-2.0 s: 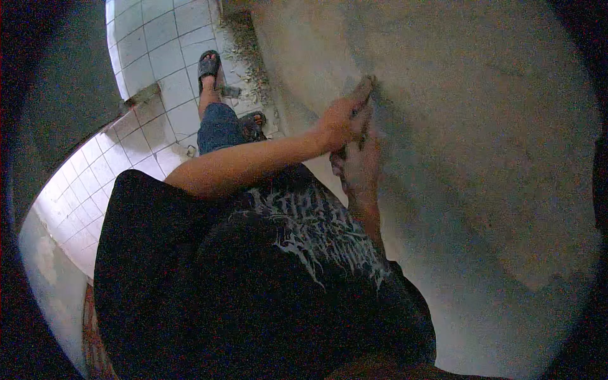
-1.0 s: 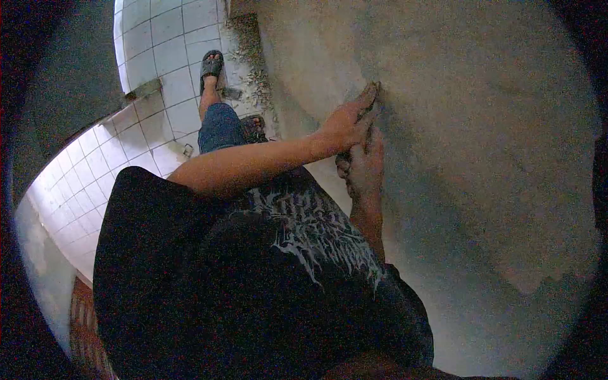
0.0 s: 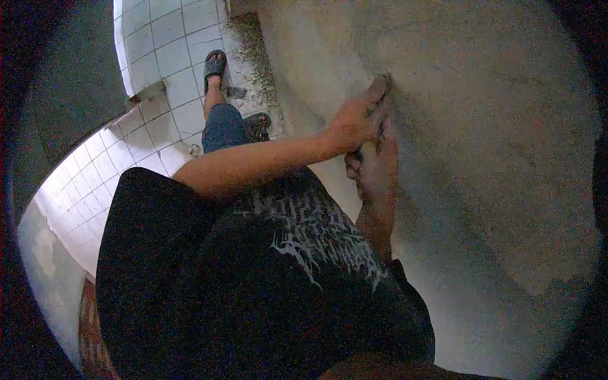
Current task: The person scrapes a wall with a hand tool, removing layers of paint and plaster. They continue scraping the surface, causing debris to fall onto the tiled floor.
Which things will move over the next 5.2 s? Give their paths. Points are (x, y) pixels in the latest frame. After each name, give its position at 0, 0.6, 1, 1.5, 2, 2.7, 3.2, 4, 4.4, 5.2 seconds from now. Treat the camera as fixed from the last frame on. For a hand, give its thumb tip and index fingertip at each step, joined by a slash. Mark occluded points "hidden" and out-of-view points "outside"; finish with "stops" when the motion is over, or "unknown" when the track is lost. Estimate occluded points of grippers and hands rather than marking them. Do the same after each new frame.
metal hand scraper: (379, 107) (376, 104) (372, 127) (377, 133) (375, 115) (374, 111) (366, 109) (364, 93) (354, 125) (360, 106)
left hand: (383, 107)/(383, 79) (379, 100)/(377, 76) (376, 129)/(374, 101) (379, 131)/(377, 99) (377, 113)/(377, 86) (376, 109)/(374, 85) (372, 105)/(373, 85) (368, 91)/(365, 69) (354, 126)/(355, 101) (363, 111)/(367, 86)
right hand: (362, 131)/(380, 107) (362, 133)/(368, 111) (357, 162)/(373, 134) (370, 164)/(385, 129) (369, 148)/(384, 115) (368, 144)/(383, 111) (359, 136)/(375, 110) (354, 119)/(372, 93) (339, 161)/(358, 130) (340, 136)/(366, 110)

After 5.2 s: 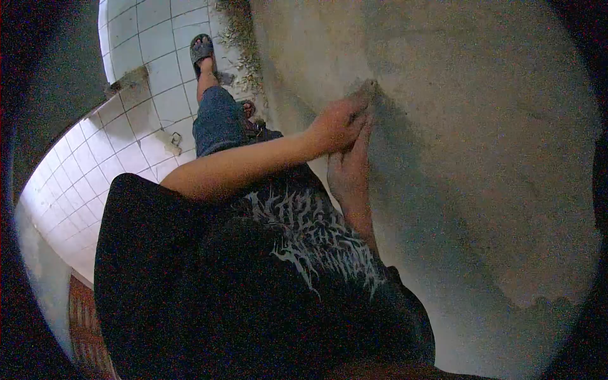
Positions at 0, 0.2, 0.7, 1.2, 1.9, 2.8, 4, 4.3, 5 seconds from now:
metal hand scraper: (361, 115) (363, 118) (360, 114) (355, 115) (321, 102) (332, 89) (344, 125) (340, 122) (355, 103)
left hand: (364, 121)/(371, 93) (364, 117)/(373, 93) (370, 110)/(377, 83) (361, 110)/(366, 85) (332, 101)/(335, 74) (338, 64)/(343, 48) (347, 122)/(348, 90) (347, 119)/(346, 93) (361, 103)/(365, 78)
right hand: (337, 148)/(367, 121) (339, 148)/(370, 118) (340, 145)/(368, 115) (336, 137)/(365, 110) (311, 137)/(342, 102) (335, 145)/(365, 113) (328, 169)/(355, 133) (325, 156)/(359, 126) (338, 133)/(353, 111)

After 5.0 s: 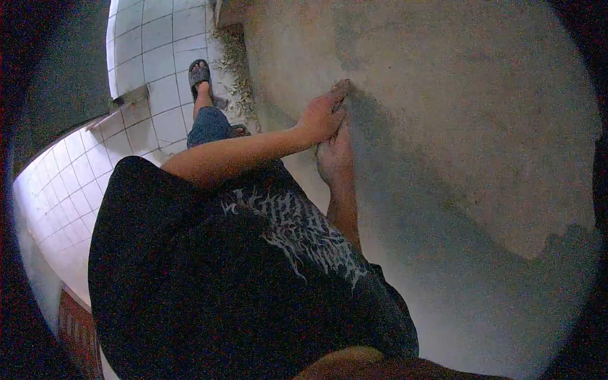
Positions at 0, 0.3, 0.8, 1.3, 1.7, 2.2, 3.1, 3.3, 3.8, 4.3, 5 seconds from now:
metal hand scraper: (338, 107) (339, 99) (337, 97) (340, 97) (347, 104) (350, 104) (356, 92) (363, 94) (361, 95) (355, 86) (343, 105)
left hand: (344, 108)/(346, 87) (347, 100)/(351, 76) (345, 100)/(349, 83) (351, 101)/(354, 83) (355, 100)/(358, 83) (359, 97)/(359, 80) (365, 93)/(367, 80) (373, 91)/(373, 72) (368, 96)/(368, 85) (361, 89)/(359, 73) (353, 104)/(355, 84)
right hand: (324, 133)/(337, 115) (324, 125)/(336, 106) (319, 124)/(332, 108) (321, 124)/(333, 107) (331, 134)/(344, 113) (332, 132)/(344, 109) (343, 126)/(353, 99) (354, 131)/(359, 105) (354, 129)/(356, 114) (341, 114)/(347, 97) (328, 136)/(342, 115)

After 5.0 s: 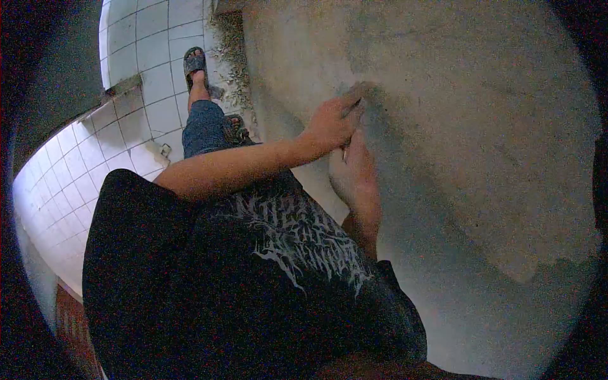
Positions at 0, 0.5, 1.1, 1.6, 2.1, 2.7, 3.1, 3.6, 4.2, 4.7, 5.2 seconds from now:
metal hand scraper: (351, 112) (342, 115) (341, 107) (345, 108) (347, 101) (346, 99) (341, 97) (343, 102) (344, 100) (339, 94) (316, 82)
left hand: (362, 111)/(364, 90) (350, 113)/(349, 99) (350, 105)/(348, 102) (352, 104)/(354, 94) (355, 100)/(354, 93) (354, 94)/(351, 90) (352, 97)/(349, 91) (353, 100)/(353, 94) (352, 98)/(350, 95) (350, 89)/(351, 84) (327, 80)/(326, 67)
right hand: (335, 145)/(349, 122) (324, 146)/(349, 120) (328, 133)/(341, 107) (331, 138)/(343, 113) (334, 130)/(340, 111) (329, 130)/(337, 108) (327, 125)/(342, 102) (329, 134)/(337, 115) (329, 127)/(338, 106) (324, 119)/(334, 100) (306, 111)/(313, 90)

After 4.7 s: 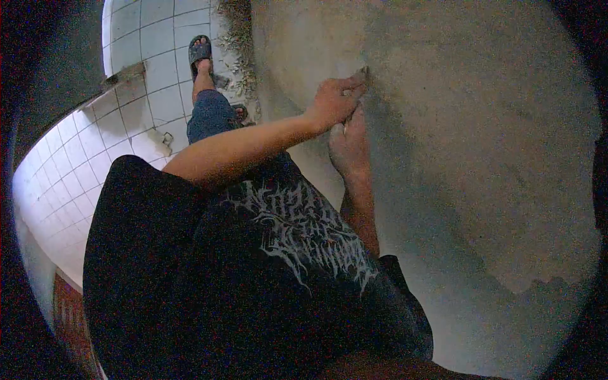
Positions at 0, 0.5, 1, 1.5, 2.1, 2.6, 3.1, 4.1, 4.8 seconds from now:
metal hand scraper: (353, 95) (330, 80) (345, 138) (363, 154) (344, 96) (362, 110) (357, 96) (355, 96) (359, 117)
left hand: (366, 91)/(366, 85) (340, 78)/(339, 64) (345, 132)/(350, 108) (364, 161)/(365, 133) (347, 100)/(349, 82) (363, 112)/(368, 88) (357, 100)/(362, 89) (354, 99)/(356, 88) (359, 119)/(363, 97)
right hand: (337, 121)/(347, 100) (318, 110)/(326, 88) (330, 164)/(347, 142) (348, 177)/(368, 155) (329, 114)/(337, 107) (338, 133)/(359, 118) (336, 118)/(348, 106) (334, 115)/(337, 103) (340, 140)/(350, 127)

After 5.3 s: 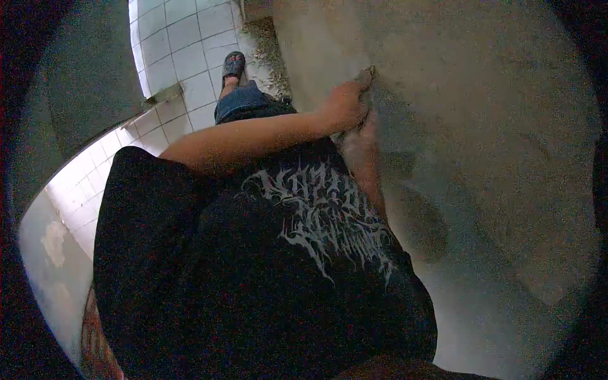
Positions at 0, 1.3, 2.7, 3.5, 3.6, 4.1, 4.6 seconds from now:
metal hand scraper: (365, 98) (367, 97) (381, 119) (383, 112) (385, 112) (396, 122) (406, 120)
left hand: (363, 97)/(367, 77) (371, 97)/(376, 76) (382, 115)/(389, 86) (380, 116)/(391, 89) (383, 116)/(395, 85) (400, 122)/(403, 97) (411, 126)/(410, 108)
right hand: (353, 118)/(364, 106) (354, 113)/(364, 102) (370, 136)/(379, 120) (370, 130)/(369, 113) (390, 132)/(372, 113) (382, 147)/(391, 133) (400, 154)/(406, 136)

